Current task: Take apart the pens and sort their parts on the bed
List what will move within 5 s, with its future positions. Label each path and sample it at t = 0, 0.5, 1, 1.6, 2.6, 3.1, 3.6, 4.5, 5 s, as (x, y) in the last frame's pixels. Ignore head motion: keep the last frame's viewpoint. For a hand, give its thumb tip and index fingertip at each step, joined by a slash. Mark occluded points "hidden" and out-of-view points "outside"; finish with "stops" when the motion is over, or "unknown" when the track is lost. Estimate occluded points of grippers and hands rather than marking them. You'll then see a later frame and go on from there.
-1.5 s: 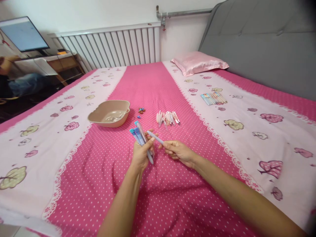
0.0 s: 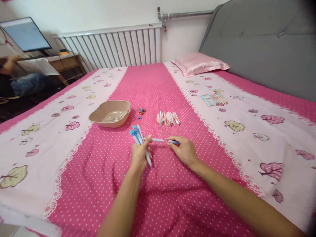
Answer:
lavender pen with blue end: (161, 140) (162, 143) (182, 125) (184, 129) stops
pale pinkish-white pen: (143, 140) (149, 139) (156, 144) (169, 144) (156, 135) (169, 146) stops
peach pen with teal cap: hidden hidden hidden (162, 143) (153, 141) (162, 144) stops
lavender pen with blue cap: (141, 143) (147, 144) (154, 146) (159, 149) (151, 147) (158, 150) stops
lavender pen with teal cap: (140, 145) (146, 146) (153, 149) (158, 153) (150, 151) (157, 154) stops
lavender pen with light blue cap: (139, 145) (145, 147) (151, 150) (156, 153) (149, 151) (154, 154) stops
left hand: (152, 135)/(150, 141) (159, 140)/(155, 140) (163, 143)/(161, 140) (169, 146)/(171, 150) (162, 141)/(160, 141) (170, 149)/(167, 153) (166, 146)/(169, 148) (167, 147)/(169, 148) (168, 148)/(168, 149)
right hand: (169, 143)/(166, 141) (164, 144)/(162, 145) (182, 125)/(183, 120) (170, 134)/(173, 140) (161, 148)/(159, 151) (166, 140)/(171, 147) (169, 139)/(169, 141) (172, 141)/(169, 132) (175, 133)/(174, 128)

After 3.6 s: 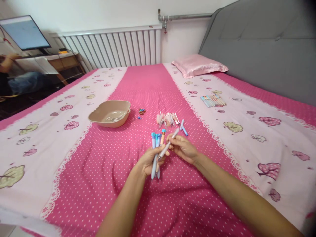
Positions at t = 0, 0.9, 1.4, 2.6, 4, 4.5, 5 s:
peach pen with teal cap: (162, 142) (162, 143) (162, 143) (154, 142) hidden (170, 147) (170, 142)
left hand: (166, 146)/(169, 148) (167, 147)/(168, 148) (167, 148)/(168, 149) (162, 143)/(160, 144) (158, 147)/(158, 146) (175, 153)/(169, 154) (173, 150)/(170, 152)
right hand: (168, 139)/(168, 141) (172, 141)/(169, 133) (175, 133)/(174, 128) (166, 142)/(165, 148) unknown

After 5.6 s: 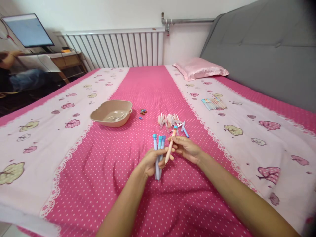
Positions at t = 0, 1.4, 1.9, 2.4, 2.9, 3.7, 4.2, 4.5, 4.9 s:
peach pen with teal cap: (170, 145) (170, 145) (171, 145) (170, 147) (169, 155) (166, 150) (164, 148) (176, 138) (173, 132)
left hand: (169, 148)/(173, 153) (169, 146)/(172, 151) (172, 150)/(170, 155) (170, 149)/(171, 156) (172, 152)/(171, 159) (169, 146)/(167, 152) (168, 145)/(167, 150) (171, 154)/(171, 148) (171, 158)/(172, 155)
right hand: (172, 138)/(168, 141) (172, 137)/(168, 136) (174, 136)/(171, 133) (173, 140)/(175, 141) (193, 120)/(200, 126) (179, 130)/(176, 135) (168, 140)/(166, 141) (175, 130)/(174, 132) (164, 146)/(165, 151)

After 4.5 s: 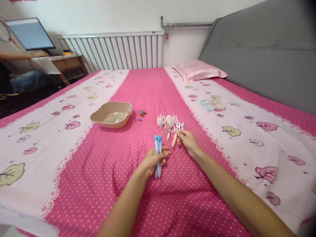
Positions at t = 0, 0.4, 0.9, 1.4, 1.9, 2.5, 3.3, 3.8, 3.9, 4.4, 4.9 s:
peach pen with teal cap: (175, 139) (171, 133) stops
lavender pen with blue cap: (160, 154) (164, 156) (172, 142) (171, 143) (170, 145) (171, 145) (170, 142) (171, 145) (171, 145) (167, 152) (168, 150)
lavender pen with teal cap: (159, 157) (163, 158) (161, 155) (162, 149) (162, 158) (159, 148) (157, 149) (160, 152) stops
left hand: (170, 154)/(170, 149) (170, 158)/(171, 155) (173, 152)/(171, 153) (174, 150)/(171, 152) (170, 147)/(173, 154) (174, 151)/(170, 152) (173, 150)/(168, 151) (171, 148)/(171, 154) (171, 148)/(171, 153) (168, 147)/(172, 154) (169, 148)/(173, 155)
right hand: (174, 131)/(173, 133) (163, 147)/(164, 152) (169, 138)/(171, 142) (167, 142)/(171, 146) (170, 140)/(170, 145) (169, 140)/(167, 139) (170, 141)/(166, 134) (168, 140)/(169, 141) (167, 142)/(169, 141) (179, 135)/(180, 132) (176, 132)/(182, 134)

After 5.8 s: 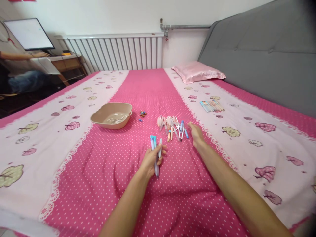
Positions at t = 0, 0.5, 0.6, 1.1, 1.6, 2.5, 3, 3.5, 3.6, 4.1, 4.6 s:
lavender pen with blue cap: (160, 149) (169, 147) (174, 133) (178, 131) stops
lavender pen with teal cap: (157, 155) (160, 156) (158, 156) (164, 157) (168, 150) (168, 147) stops
lavender pen with light blue cap: (154, 155) (158, 157) (156, 156) (160, 158) stops
left hand: (161, 144)/(165, 148) (166, 146)/(171, 152) (163, 147)/(167, 149) (165, 155)/(172, 155) (172, 150)/(171, 151) (171, 149)/(169, 152) (169, 147)/(172, 152) (168, 148)/(173, 152) (168, 147)/(173, 152) (170, 148)/(173, 153) (167, 147)/(172, 152)
right hand: (188, 121)/(187, 124) (170, 138)/(172, 142) (178, 129)/(177, 132) (164, 148)/(165, 152) (168, 141)/(170, 145) (167, 145)/(170, 147) (168, 142)/(169, 145) (169, 144)/(166, 146) (170, 144)/(163, 142) (168, 143)/(168, 138) (170, 143)/(168, 135)

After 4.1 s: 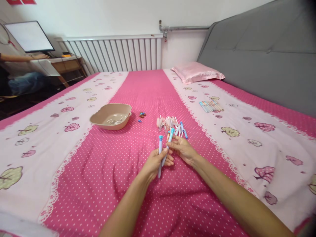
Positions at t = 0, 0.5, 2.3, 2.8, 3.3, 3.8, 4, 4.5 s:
lavender pen with teal cap: (167, 147) (167, 148) (162, 155) (165, 158) (176, 131) hidden hidden hidden
lavender pen with light blue cap: (160, 157) (159, 157) (158, 158) (161, 160) (156, 156) (168, 146) stops
left hand: (169, 148)/(172, 153) (166, 148)/(172, 153) (164, 148)/(168, 153) (167, 150)/(174, 156) (162, 148)/(165, 152) (175, 159)/(173, 157) (171, 154)/(168, 155) (171, 152)/(173, 156)

